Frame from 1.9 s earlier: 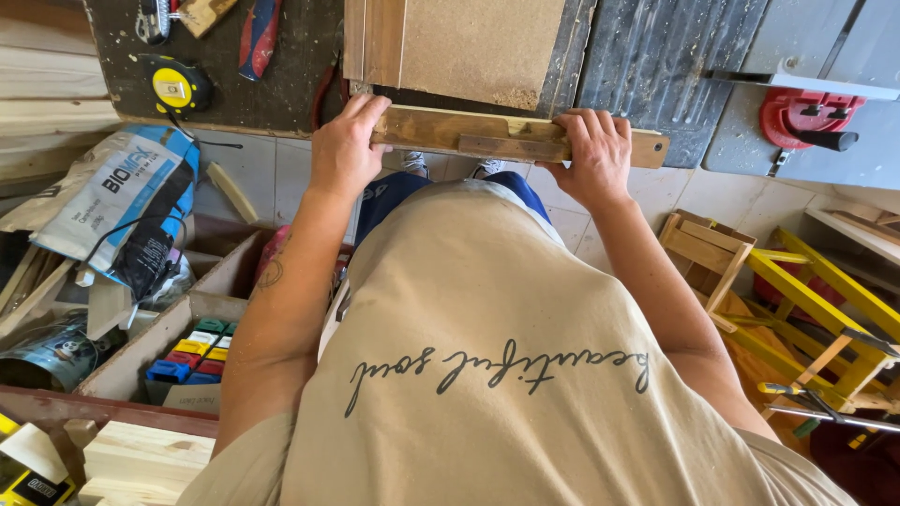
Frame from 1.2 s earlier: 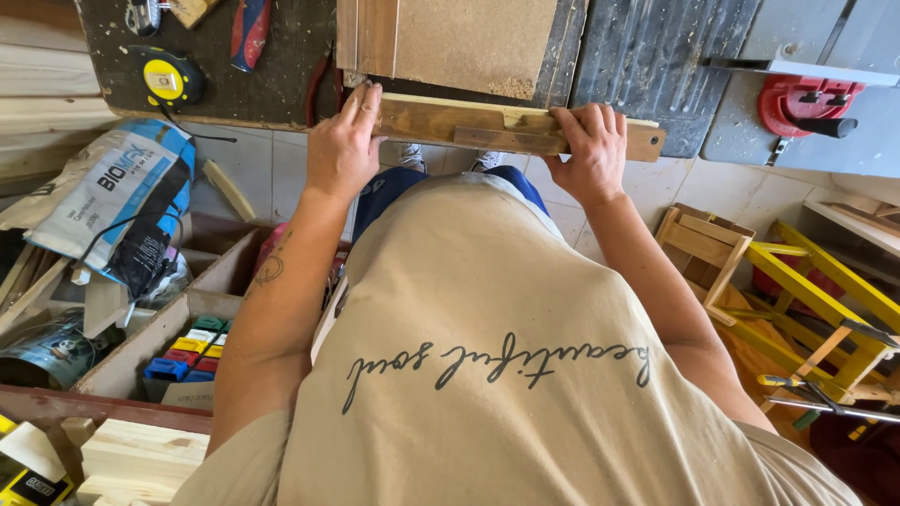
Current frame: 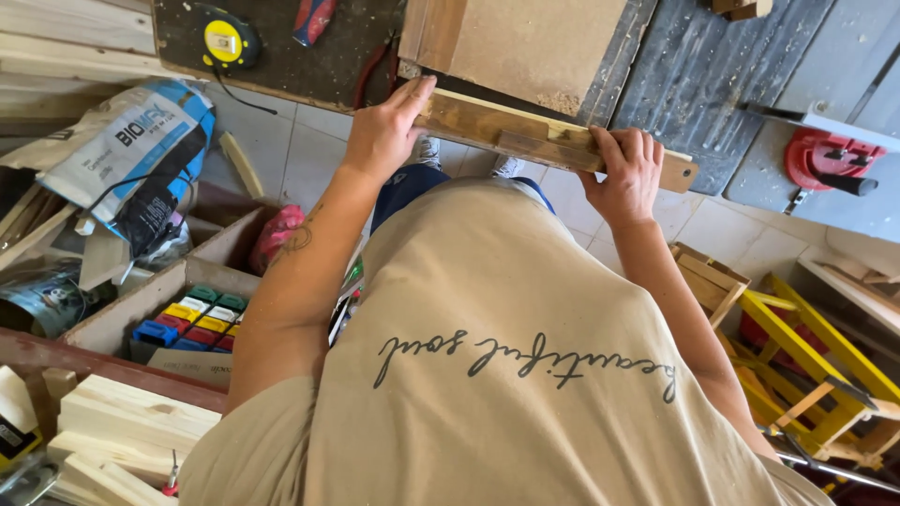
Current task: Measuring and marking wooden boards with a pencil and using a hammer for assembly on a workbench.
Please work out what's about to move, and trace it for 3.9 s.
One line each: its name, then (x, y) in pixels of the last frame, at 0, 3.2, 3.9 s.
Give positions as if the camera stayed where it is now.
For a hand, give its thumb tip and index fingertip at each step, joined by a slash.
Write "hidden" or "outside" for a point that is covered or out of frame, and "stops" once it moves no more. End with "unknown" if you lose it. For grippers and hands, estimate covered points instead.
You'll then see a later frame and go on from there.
brown notched wooden template: (541, 139) (522, 140) (544, 148)
pale pine board: (546, 121) (546, 141) (546, 141)
right hand: (575, 157)/(594, 128) (530, 158)/(526, 122) (568, 164)/(582, 127)

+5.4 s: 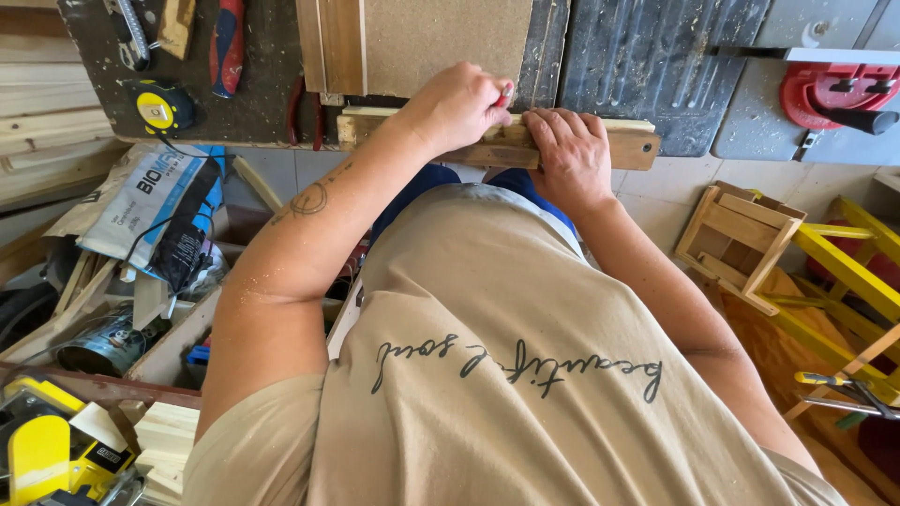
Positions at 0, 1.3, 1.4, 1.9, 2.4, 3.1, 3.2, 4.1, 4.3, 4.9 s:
brown notched wooden template: (506, 143) (505, 144) (508, 144) (507, 145) (502, 143) (501, 145) (501, 145) (499, 150) (544, 78) (565, 79)
red pencil: (502, 98) (475, 127) (477, 135) (476, 132) (494, 100) (486, 100) (488, 105) (444, 100) (356, 102) (472, 149)
left hand: (511, 120)/(493, 115) (494, 130)/(487, 133) (495, 133)/(487, 136) (498, 131)/(486, 136) (508, 117)/(490, 111) (502, 119)/(484, 113) (502, 121)/(483, 115) (462, 94)/(462, 99) (381, 92)/(380, 97) (480, 146)/(476, 144)
right hand: (536, 153)/(527, 116) (523, 150)/(524, 117) (523, 150)/(524, 117) (523, 151)/(524, 118) (532, 152)/(524, 119) (536, 156)/(524, 119) (535, 156)/(524, 120) (539, 155)/(529, 124) (578, 129)/(607, 105) (583, 143)/(621, 108)

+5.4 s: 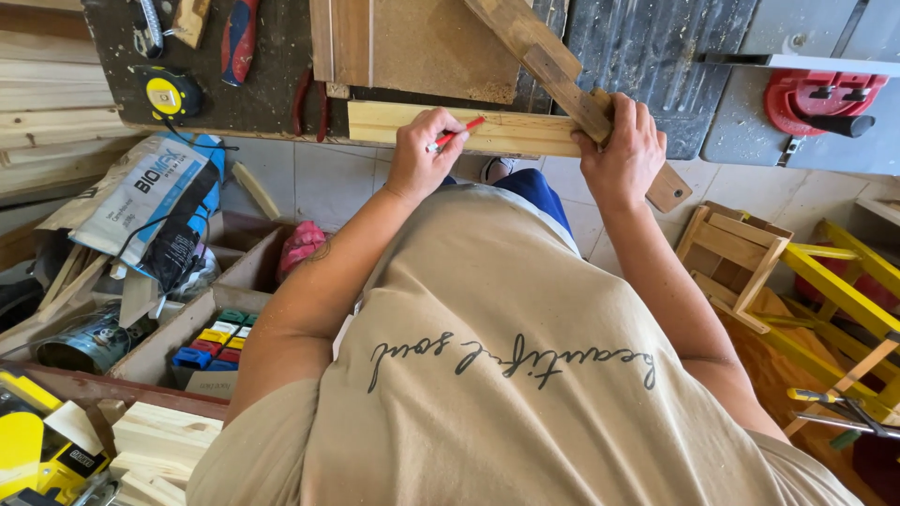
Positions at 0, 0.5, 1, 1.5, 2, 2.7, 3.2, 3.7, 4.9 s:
brown notched wooden template: (560, 77) (560, 81) (560, 81) (561, 82) (603, 42) (611, 86) stops
pale pine board: (502, 132) (502, 132) (502, 132) (498, 133) (483, 136) outside outside outside outside
red pencil: (454, 135) (451, 141) (452, 143) (438, 114) (454, 101) outside (342, 175) (300, 234) (271, 318)
left hand: (466, 134)/(462, 135) (458, 138)/(453, 144) (458, 141)/(454, 146) (454, 126)/(459, 120) (430, 132)/(454, 113) (482, 142)/(450, 71) (372, 207)/(311, 185) (373, 222)/(331, 192) (322, 300)/(328, 283)
right hand: (574, 140)/(611, 102) (578, 135)/(610, 108) (577, 135)/(610, 107) (579, 134)/(612, 107) (619, 85)/(651, 40) (540, 67)/outside (466, 123)/(524, 5) (393, 154)/(428, 23) (384, 214)/(406, 111)

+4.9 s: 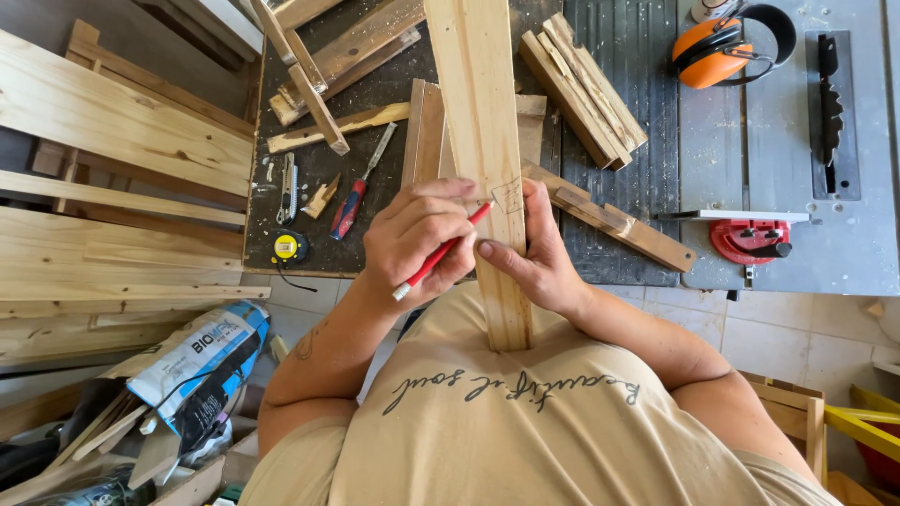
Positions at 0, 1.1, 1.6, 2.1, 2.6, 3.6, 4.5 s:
pale pine board: (485, 134) (484, 143) (481, 140) (538, 125) (524, 272) (488, 258) hidden
red pencil: (443, 250) (445, 251) (442, 251) (363, 234) (402, 274) (409, 375) outside
left hand: (476, 231)/(474, 231) (478, 232)/(477, 236) (472, 228)/(472, 234) (391, 234)/(401, 216) (424, 265)/(425, 262) (411, 373)/(411, 371) outside
right hand: (482, 241)/(497, 185) (481, 242)/(498, 188) (478, 241)/(494, 186) (498, 192)/(538, 115) (553, 298)/(531, 260) (505, 288)/(500, 271) outside

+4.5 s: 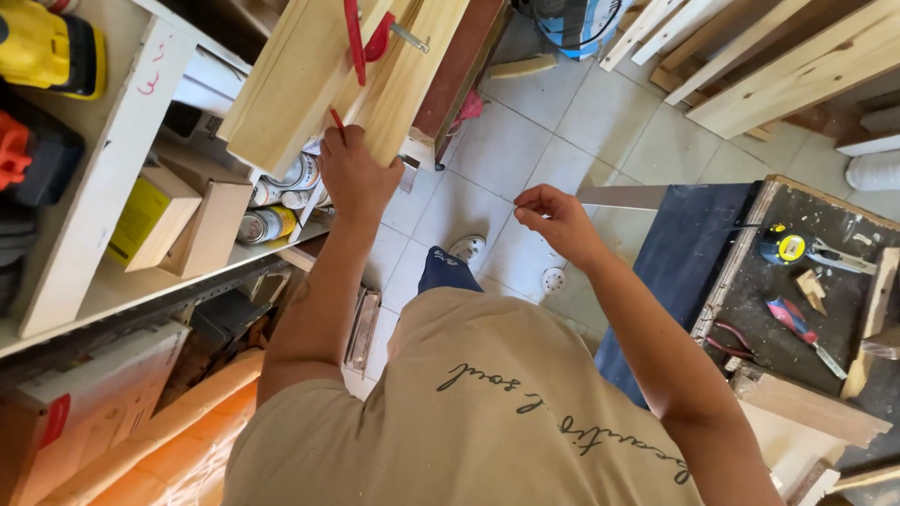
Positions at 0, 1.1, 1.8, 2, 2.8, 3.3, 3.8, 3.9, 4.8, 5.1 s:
brown notched wooden template: outside outside outside outside outside outside (715, 505) (713, 505) outside outside
red pencil: (339, 124) (641, 321) (703, 410) (720, 411) (708, 458) (756, 411) (733, 412) (733, 412) (741, 410) (742, 384)
pale pine board: (408, 70) (678, 415) (667, 449) (680, 449) (679, 482) (700, 495) (692, 481) (691, 481) (691, 489) (694, 488)
left hand: (392, 162)/(359, 135) (593, 355)/(629, 329) (664, 410)/(696, 420) (683, 411)/(714, 422) (675, 440)/(704, 459) (698, 419)/(763, 434) (695, 403)/(729, 422) (696, 404)/(728, 423) (700, 402)/(739, 417) (703, 408)/(740, 394)
right hand: (517, 215)/(518, 204) (688, 425)/(701, 398) outside outside outside outside outside outside outside outside

